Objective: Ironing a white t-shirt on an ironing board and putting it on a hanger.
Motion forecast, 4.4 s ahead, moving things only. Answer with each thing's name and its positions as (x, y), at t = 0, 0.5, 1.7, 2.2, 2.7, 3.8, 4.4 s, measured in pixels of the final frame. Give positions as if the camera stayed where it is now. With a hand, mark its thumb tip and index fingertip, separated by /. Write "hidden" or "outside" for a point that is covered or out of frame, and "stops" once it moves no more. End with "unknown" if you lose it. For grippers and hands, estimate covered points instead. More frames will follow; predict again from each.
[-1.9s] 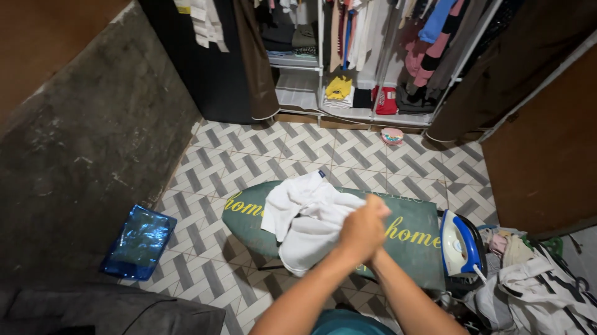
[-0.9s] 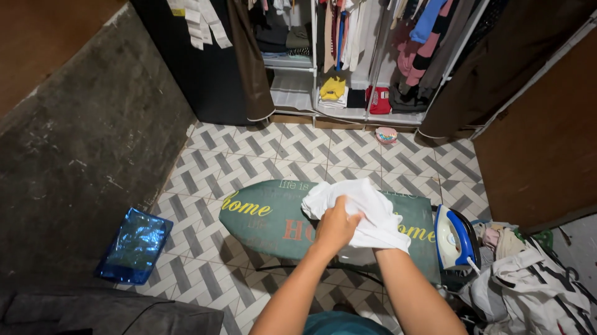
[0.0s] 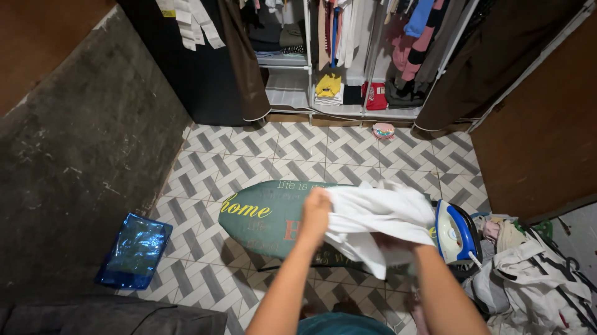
white t-shirt with black logo: (375, 221) (372, 215) (323, 233) (359, 199) (341, 205) (319, 204) (315, 201)
left hand: (331, 197)/(333, 200) (365, 223)/(361, 215) (257, 210)/(252, 210) (350, 188)/(345, 181) (284, 169)/(292, 167) (276, 173)/(304, 162) (274, 174)/(302, 163)
right hand: (393, 210)/(389, 202) (364, 195)/(362, 186) (372, 197)/(365, 199) (362, 169)/(375, 134) (383, 169)/(372, 158) (367, 177)/(357, 172) (364, 181)/(351, 181)

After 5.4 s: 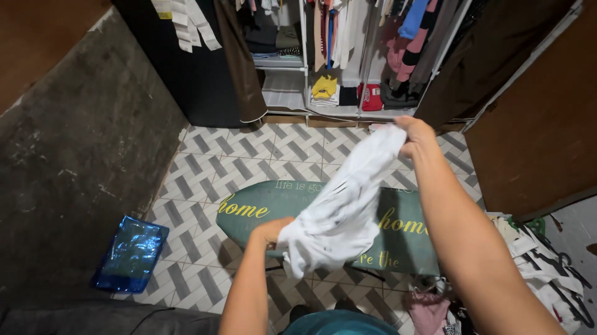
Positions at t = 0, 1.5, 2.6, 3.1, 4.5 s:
white t-shirt with black logo: (340, 209) (349, 202) (326, 219) (332, 252) (355, 212)
left hand: (306, 241)/(314, 232) (312, 181)/(313, 175) (341, 206)/(341, 207) (292, 253)/(307, 226) (248, 176)/(246, 168)
right hand: (391, 116)/(385, 120) (385, 178)/(366, 176) (370, 200)/(369, 174) (369, 260)/(370, 242) (514, 176)/(507, 177)

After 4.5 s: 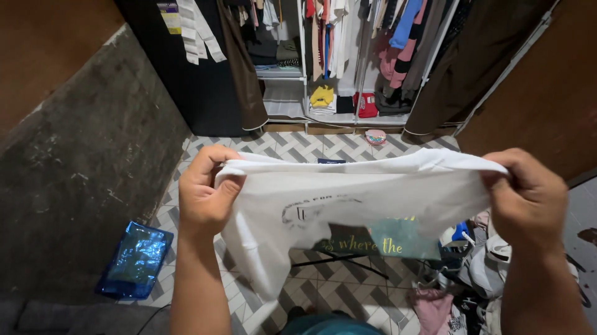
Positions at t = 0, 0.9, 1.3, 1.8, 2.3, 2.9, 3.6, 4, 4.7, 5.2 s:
white t-shirt with black logo: (340, 205) (336, 240) (332, 242) (329, 240) (329, 241) (322, 239) (344, 247) (341, 246) (333, 239) (330, 241)
left hand: (240, 172)/(238, 164) (255, 192)/(258, 191) (265, 206)/(263, 209) (268, 235)/(253, 231) (300, 227)/(301, 218) (402, 235)/(403, 233) (356, 223)/(356, 219) (353, 211)/(353, 213) (390, 232)/(403, 224) (400, 247)/(403, 221)
right hand: (485, 168)/(479, 169) (423, 210)/(419, 204) (419, 228)/(414, 226) (409, 241)/(421, 241) (419, 256)/(420, 260) (418, 267)/(414, 269) (416, 242)/(422, 246) (431, 228)/(429, 228) (411, 256)/(410, 262) (425, 272)/(420, 279)

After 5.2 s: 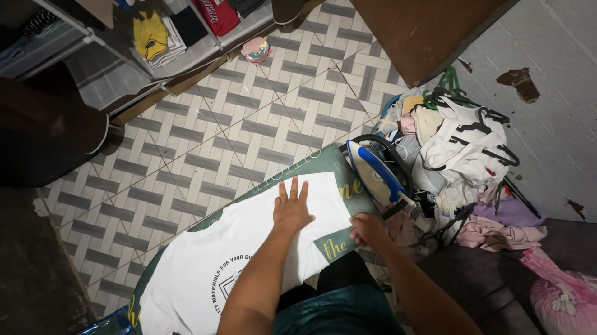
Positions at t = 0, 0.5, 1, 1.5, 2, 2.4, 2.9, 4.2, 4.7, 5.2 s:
white t-shirt with black logo: (238, 256) (243, 249) (252, 250) (240, 257) (249, 253) (254, 247) (245, 254) (241, 253) (240, 250) (235, 260)
left hand: (314, 218)/(306, 181) (322, 256)/(326, 237) (241, 221)/(227, 207) (261, 243)/(259, 230) (253, 247)/(246, 219) (250, 249)/(248, 223) (230, 248)/(229, 239) (304, 216)/(292, 186) (328, 248)/(332, 232) (303, 231)/(288, 192)
right hand: (351, 218)/(349, 225) (331, 177)/(334, 180) (346, 224)/(354, 223) (324, 264)/(333, 262) (344, 253)/(346, 253) (351, 251)/(354, 250) (326, 192)/(319, 175) (354, 211)/(361, 202) (325, 186)/(325, 164) (332, 224)/(337, 194)

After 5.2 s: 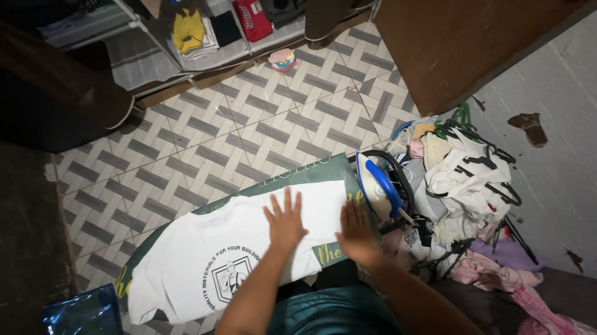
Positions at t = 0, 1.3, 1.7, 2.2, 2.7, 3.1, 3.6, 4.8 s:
white t-shirt with black logo: (238, 251) (243, 250) (239, 253) (235, 254) (238, 252) (240, 248) (242, 253) (251, 249)
blue and white iron: (379, 186) (299, 218) (310, 243) (310, 255) (312, 233) (336, 200) (353, 209) (328, 233)
left hand: (307, 234)/(299, 194) (289, 261)/(284, 247) (281, 267)/(285, 244) (284, 262)/(284, 242) (291, 262)/(284, 238) (292, 264)/(283, 240) (294, 264)/(281, 241) (286, 264)/(280, 244)
right hand: (336, 232)/(345, 204) (307, 207)/(312, 190) (322, 231)/(324, 214) (326, 245)/(326, 223) (321, 225)/(324, 205) (340, 192)/(348, 179) (355, 199)/(360, 184) (334, 224)/(336, 201)

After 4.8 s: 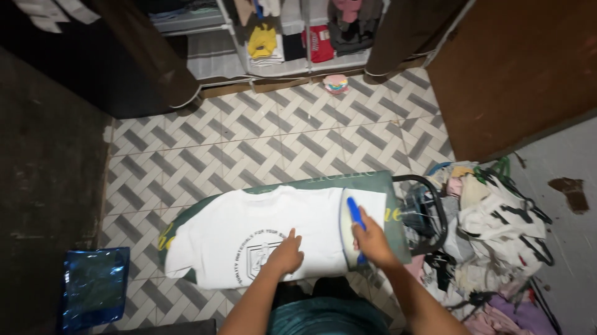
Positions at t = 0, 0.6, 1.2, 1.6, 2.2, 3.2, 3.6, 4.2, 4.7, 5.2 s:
white t-shirt with black logo: (272, 234) (265, 236) (265, 237) (262, 235) (261, 235) (250, 231) (271, 232) (270, 230) (262, 229) (266, 228)
blue and white iron: (353, 225) (315, 234) (296, 251) (296, 215) (291, 230) (247, 216) (259, 237) (256, 226) (254, 234) (238, 229)
left hand: (301, 255)/(298, 237) (275, 199)/(277, 187) (266, 193)/(269, 184) (244, 238)/(250, 220) (242, 246)/(252, 221) (175, 248)/(149, 248) (186, 247)/(178, 251) (174, 246)/(173, 248) (145, 237)/(148, 239) (174, 231)/(170, 227)
right hand: (354, 226)/(358, 207) (321, 235)/(328, 219) (298, 256)/(306, 237) (296, 215)/(303, 199) (294, 229)/(295, 211) (243, 213)/(247, 196) (256, 233)/(257, 216) (254, 223)/(256, 208) (250, 233)/(250, 218) (234, 228)/(235, 212)

